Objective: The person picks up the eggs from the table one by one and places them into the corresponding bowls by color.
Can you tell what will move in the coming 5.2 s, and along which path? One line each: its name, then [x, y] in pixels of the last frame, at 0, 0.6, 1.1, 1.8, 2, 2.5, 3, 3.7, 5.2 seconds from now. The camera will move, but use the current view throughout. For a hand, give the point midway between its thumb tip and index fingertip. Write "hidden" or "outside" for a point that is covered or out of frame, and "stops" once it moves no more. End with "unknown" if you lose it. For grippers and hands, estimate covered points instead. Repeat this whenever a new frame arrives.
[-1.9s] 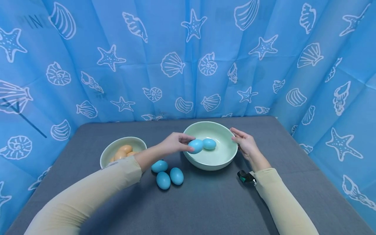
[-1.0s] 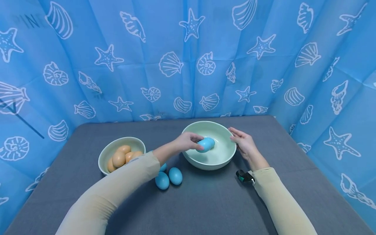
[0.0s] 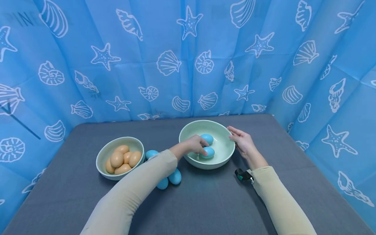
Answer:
left hand: [212, 151] [211, 150] [210, 149] [200, 138] [197, 139] [180, 146] [170, 160] [162, 173] [165, 179]

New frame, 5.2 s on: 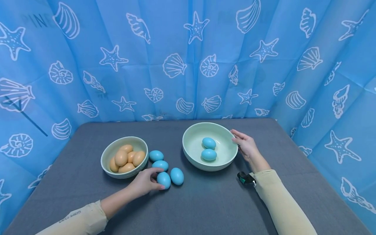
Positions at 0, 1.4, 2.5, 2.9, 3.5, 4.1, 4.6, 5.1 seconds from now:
blue egg: [164, 180] [165, 178] [183, 153] [189, 145] [198, 144] [200, 146] [202, 151] [201, 151]
left hand: [168, 179] [170, 176] [188, 151] [193, 144] [203, 143] [205, 146] stops

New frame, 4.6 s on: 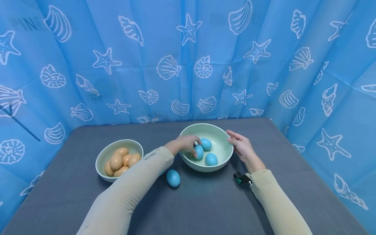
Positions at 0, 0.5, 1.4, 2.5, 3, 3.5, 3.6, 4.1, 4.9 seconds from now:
blue egg: [173, 178] [173, 178] [173, 178] [173, 178] [173, 178] [175, 171] [176, 169] [180, 159] [199, 153]
left hand: [203, 150] [201, 148] [181, 146] [178, 177] [178, 177] [180, 170] [180, 168] [185, 159] [204, 154]

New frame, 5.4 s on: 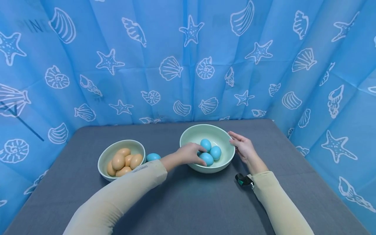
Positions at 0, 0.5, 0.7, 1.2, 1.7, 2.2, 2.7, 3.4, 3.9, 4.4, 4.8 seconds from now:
blue egg: [158, 171] [158, 171] [158, 171] [158, 171] [158, 171] [158, 171] [158, 171] [158, 170] [159, 169] [161, 168] [166, 161]
left hand: [211, 159] [213, 161] [213, 162] [213, 160] [203, 150] [177, 155] [166, 165] [165, 169] [165, 169] [169, 167] [173, 160]

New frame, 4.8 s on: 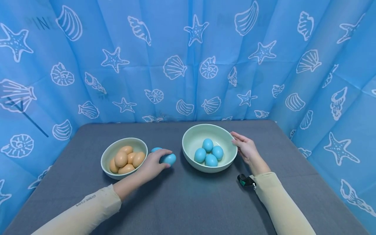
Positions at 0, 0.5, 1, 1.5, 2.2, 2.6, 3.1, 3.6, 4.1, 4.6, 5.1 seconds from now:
blue egg: [169, 159] [181, 153] [191, 150] [199, 151] [204, 158] [205, 161] stops
left hand: [176, 159] [187, 151] [198, 148] [205, 149] [211, 157] [211, 160] [211, 161] [210, 155] [197, 148] [175, 143] [166, 147]

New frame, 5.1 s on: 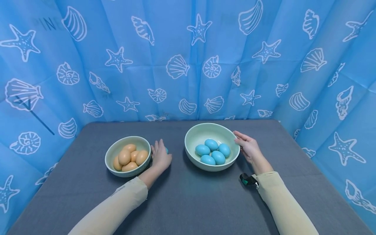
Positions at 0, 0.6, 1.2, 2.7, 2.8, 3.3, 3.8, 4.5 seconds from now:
blue egg: [164, 151] [168, 151] [169, 150] [184, 138] [187, 138] [198, 142] [210, 150] [212, 150]
left hand: [169, 146] [172, 150] [173, 149] [189, 137] [192, 137] [203, 141] [216, 150] [218, 150]

